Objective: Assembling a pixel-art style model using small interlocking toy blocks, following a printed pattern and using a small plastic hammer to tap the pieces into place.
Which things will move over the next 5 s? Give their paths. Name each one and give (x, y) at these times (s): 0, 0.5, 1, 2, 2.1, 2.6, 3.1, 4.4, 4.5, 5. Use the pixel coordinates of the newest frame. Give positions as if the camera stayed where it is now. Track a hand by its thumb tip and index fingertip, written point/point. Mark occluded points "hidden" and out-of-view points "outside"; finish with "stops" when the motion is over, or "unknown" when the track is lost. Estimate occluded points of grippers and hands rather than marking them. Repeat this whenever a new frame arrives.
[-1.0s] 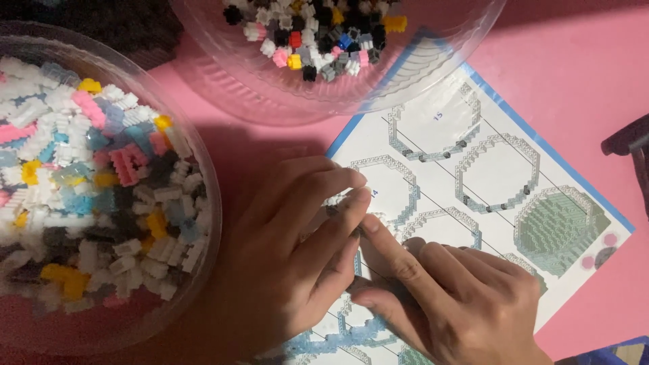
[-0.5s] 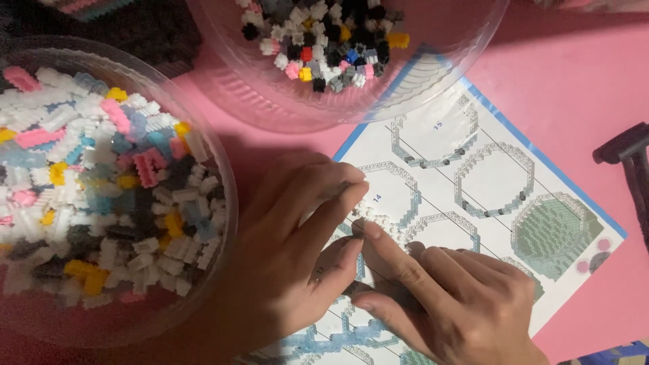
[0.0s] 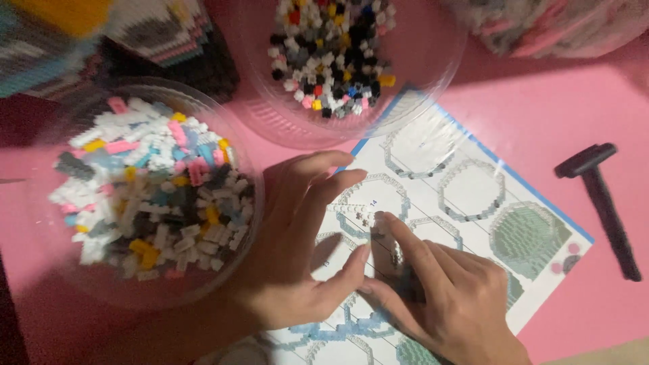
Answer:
small black plastic hammer: (605, 211) (605, 211) (584, 209) (467, 243) (451, 246) (463, 233) (466, 243) (437, 258) (453, 265) (432, 291)
left hand: (360, 252)/(359, 173) (406, 348)/(373, 222) (466, 358)/(422, 243) outside/(335, 296) outside/(336, 296) (369, 364)/(337, 295) (368, 361)/(337, 295) (371, 364)/(325, 290) stops
right hand: (357, 284)/(386, 213) (461, 295)/(494, 254) (615, 258)/(628, 256) (512, 302)/(510, 296) (494, 299)/(498, 297) (499, 286)/(502, 277) (505, 294)/(510, 291) (475, 305)/(483, 301) (485, 310)/(492, 306) (459, 329)/(472, 326)

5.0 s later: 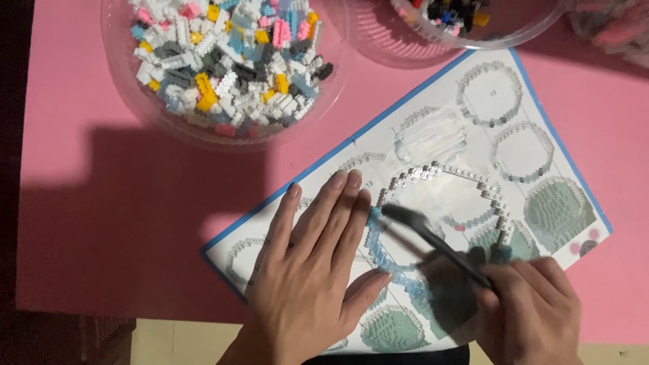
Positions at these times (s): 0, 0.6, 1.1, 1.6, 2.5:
small black plastic hammer: (444, 249) (444, 262) (432, 268) (452, 223) (486, 210)
left hand: (390, 279)/(357, 197) (391, 277)/(357, 194) (391, 276)/(357, 193) (391, 279)/(361, 194) (389, 282)/(376, 202)
right hand: (476, 275)/(488, 276) (477, 286)/(491, 286) (465, 288)/(480, 285) (494, 268)/(498, 266) (533, 261)/(530, 259)

